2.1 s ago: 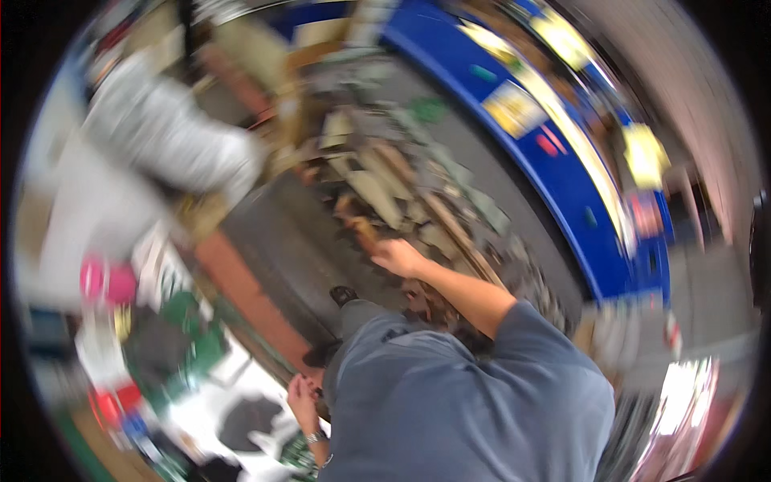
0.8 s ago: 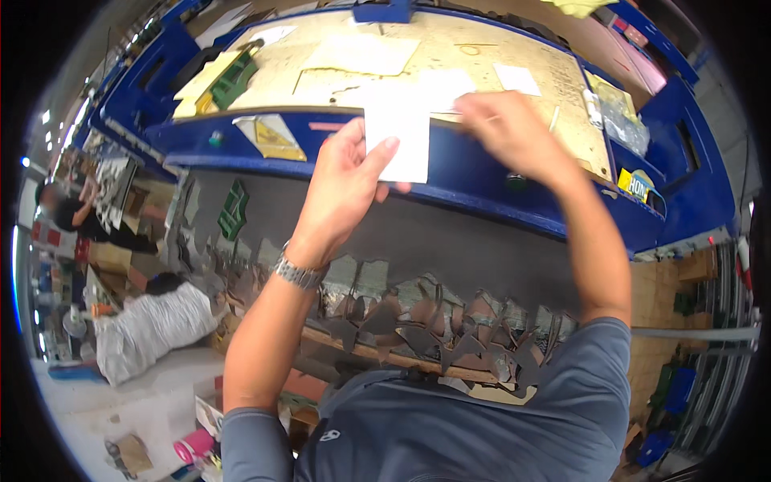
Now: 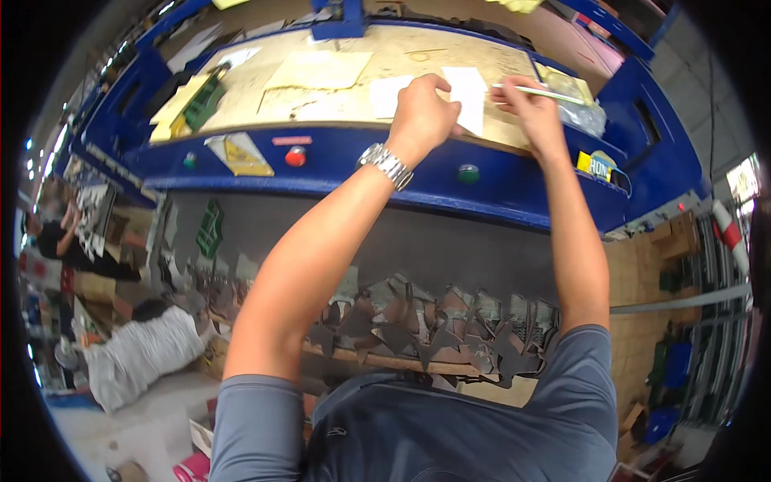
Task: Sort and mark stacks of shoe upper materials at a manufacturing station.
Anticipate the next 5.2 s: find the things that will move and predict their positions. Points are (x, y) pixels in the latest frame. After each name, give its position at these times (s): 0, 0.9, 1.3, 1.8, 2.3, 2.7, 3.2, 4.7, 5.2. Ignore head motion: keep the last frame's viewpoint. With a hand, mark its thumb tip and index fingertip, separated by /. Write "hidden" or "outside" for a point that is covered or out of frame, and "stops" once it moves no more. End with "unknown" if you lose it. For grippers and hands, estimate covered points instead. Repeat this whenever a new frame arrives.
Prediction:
white paper label: (465, 99) (453, 108) (441, 105) (316, 164) outside outside outside outside outside
light green pen: (540, 93) (490, 75) hidden hidden hidden hidden hidden hidden hidden
left hand: (458, 109)/(450, 98) (441, 114)/(429, 112) (430, 112)/(418, 113) (307, 195)/(305, 176) outside outside outside outside outside
right hand: (506, 83)/(502, 82) (459, 92)/(462, 94) (470, 81)/(473, 82) (522, 72)/(518, 61) (311, 413)/(300, 418) (256, 476)/(252, 477) (288, 473)/(284, 470) outside/(294, 479) outside/(294, 480)

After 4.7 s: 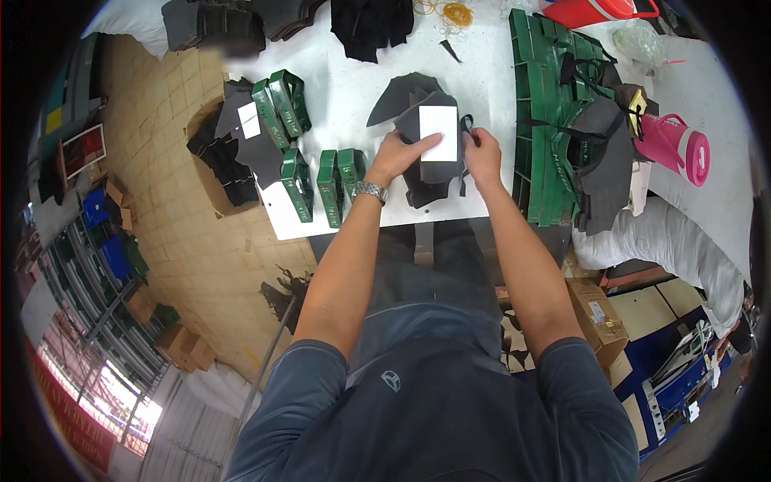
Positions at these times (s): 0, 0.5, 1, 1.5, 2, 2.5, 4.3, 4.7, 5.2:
white paper label: (438, 134) (435, 131) (407, 134) (425, 142) (438, 136) (453, 133) (452, 129) (450, 133) (453, 128)
stack of dark grey shoe upper pieces: (420, 139) (425, 141) (430, 144) (429, 145) (427, 132) stops
black fabric tie strip: (466, 135) (467, 135) (468, 136) (470, 138) (471, 140) hidden hidden (485, 144) (449, 128)
left hand: (439, 140)/(421, 134) (438, 135)/(426, 130) (406, 136)/(413, 139) (424, 141)/(419, 137) (441, 139)/(425, 127) (454, 138)/(434, 130) (454, 138)/(453, 148) (453, 139)/(448, 147) (458, 139)/(456, 137)
right hand: (463, 135)/(465, 136) (465, 133)/(465, 136) (445, 150)/(437, 142) (435, 146)/(428, 134) (482, 150)/(482, 148) (484, 163)/(485, 160) (485, 161)/(481, 159) (505, 160)/(506, 156) (454, 125)/(454, 126)

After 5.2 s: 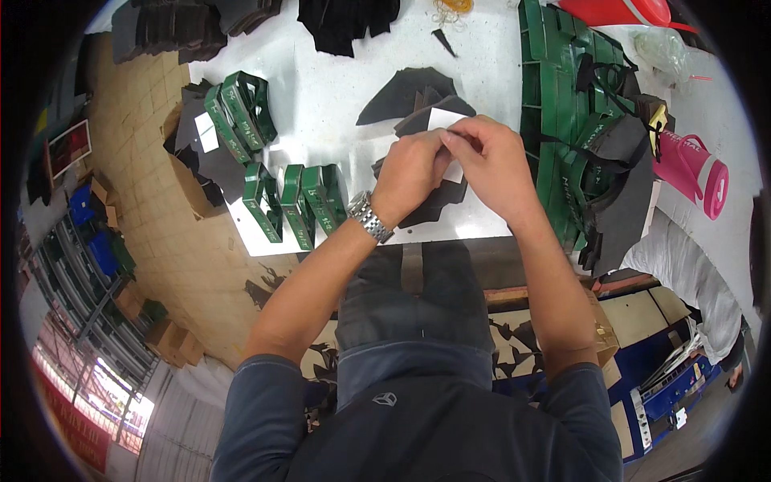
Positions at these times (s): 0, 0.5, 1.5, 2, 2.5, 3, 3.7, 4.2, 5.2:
white paper label: (448, 141) (454, 137) (465, 129) (466, 127) (471, 126) (469, 135) (471, 134) (470, 140) (469, 146)
stack of dark grey shoe upper pieces: (422, 145) (427, 140) (445, 140) (445, 140) (447, 138) (450, 138) (449, 142) (452, 147) (451, 151)
black fabric tie strip: (443, 140) (449, 142) (460, 147) (464, 143) (461, 142) (462, 135) (474, 146) (469, 147) (460, 152)
left hand: (454, 154)/(452, 151) (450, 147)/(449, 123) (462, 145)/(454, 151) (452, 139)/(450, 148) (456, 140)/(459, 151) (455, 155)/(463, 142) (447, 156)/(450, 154) (448, 151)/(448, 146) (430, 162)/(415, 158)
right hand: (449, 139)/(449, 139) (444, 134)/(442, 141) (462, 162)/(462, 146) (459, 156)/(464, 152) (473, 148)/(472, 144) (468, 133)/(470, 134) (465, 175)/(473, 135) (465, 162)/(470, 157) (487, 155)/(495, 154)

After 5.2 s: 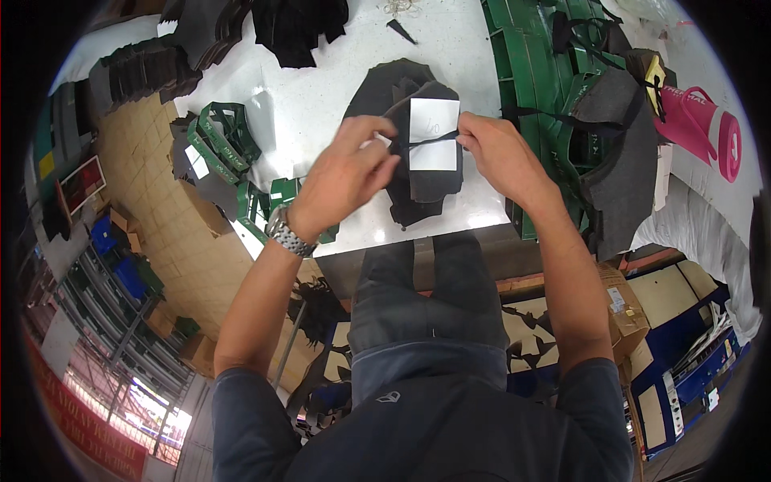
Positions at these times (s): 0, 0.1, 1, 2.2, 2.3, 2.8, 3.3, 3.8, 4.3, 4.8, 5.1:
white paper label: (434, 134) (434, 134) (412, 125) (415, 135) (412, 133) (401, 131) (398, 132) (399, 131) (395, 131) (394, 135) (406, 131)
stack of dark grey shoe upper pieces: (413, 141) (413, 141) (403, 145) (406, 145) (402, 144) (395, 143) stops
black fabric tie strip: (432, 140) (442, 134) (432, 135) (430, 127) (427, 128) (414, 122) (411, 115) (401, 130) (411, 134) (395, 137) (411, 134)
left hand: (395, 156)/(379, 155) (426, 161)/(412, 156) (424, 144)/(426, 136) (416, 154)/(426, 148) (410, 150)/(420, 144) (398, 144)/(399, 138) (395, 142)/(400, 130) (395, 142)/(397, 137) (395, 138)/(393, 139) (374, 126)/(373, 133) (398, 140)/(390, 137)
right hand: (462, 138)/(471, 135) (457, 136)/(466, 133) (445, 142)/(450, 141) (440, 128)/(437, 120) (436, 129)/(438, 118) (414, 142)/(417, 128) (412, 144)/(413, 134) (414, 145)/(412, 135) (408, 154)/(413, 141) (414, 152)/(415, 146) (431, 152)/(436, 131)

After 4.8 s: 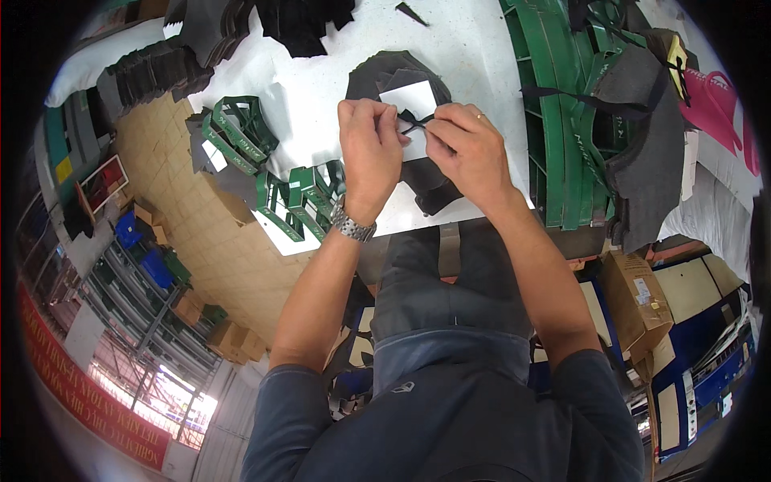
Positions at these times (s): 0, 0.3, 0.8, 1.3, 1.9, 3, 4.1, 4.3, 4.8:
white paper label: (411, 119) (425, 115) (448, 119) (491, 104) (174, 162) (181, 162) stops
stack of dark grey shoe upper pieces: (406, 130) (409, 127) (431, 118) (430, 118) (178, 189) (207, 164) stops
black fabric tie strip: (412, 122) (430, 118) (452, 120) (495, 107) (173, 164) (182, 165) stops
left hand: (392, 110)/(391, 118) (417, 124)/(408, 122) (444, 163)/(417, 140) (412, 206)/(396, 170) (214, 228)/(211, 208) (253, 260)/(257, 250) outside outside outside
right hand: (434, 136)/(434, 130) (451, 136)/(456, 114) (458, 131)/(470, 104) (489, 119)/(494, 79) (167, 186)/(191, 143) (507, 247)/(518, 245) (561, 314)/(560, 313) (567, 319)/(563, 318) (497, 339)/(498, 338)

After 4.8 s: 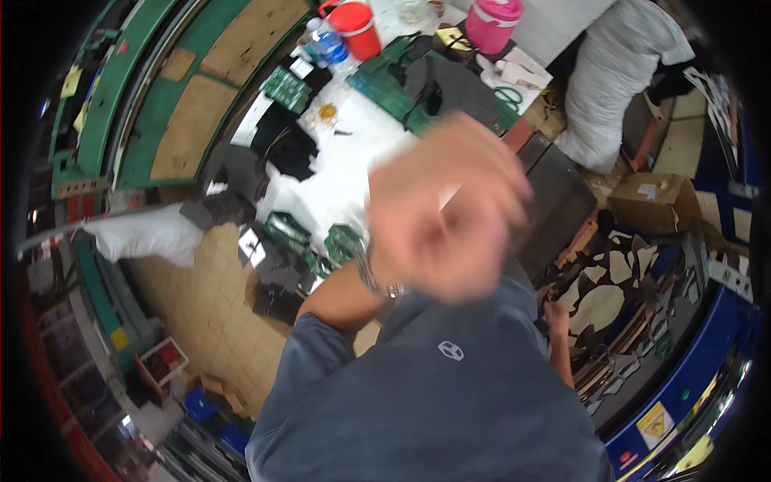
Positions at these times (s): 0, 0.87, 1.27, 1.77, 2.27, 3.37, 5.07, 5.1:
green metal cutting die: hidden (666, 348) (666, 348) (666, 348) (663, 345) (538, 286) (420, 227) (417, 220)
left hand: (494, 190)/(496, 203) (374, 63)/(373, 60) (393, 100)/(396, 95) (477, 224)/(470, 227) (530, 232)/(520, 237) (418, 290)/(420, 290) (360, 307)/(363, 305) (355, 310)/(358, 307)
right hand: (543, 306)/(546, 308) (480, 367)/(478, 371) (508, 356)/(513, 355) (621, 374)/(623, 373) (657, 330)/(659, 348) (559, 290)/(543, 286) (441, 253)/(436, 225) (436, 245)/(431, 219)

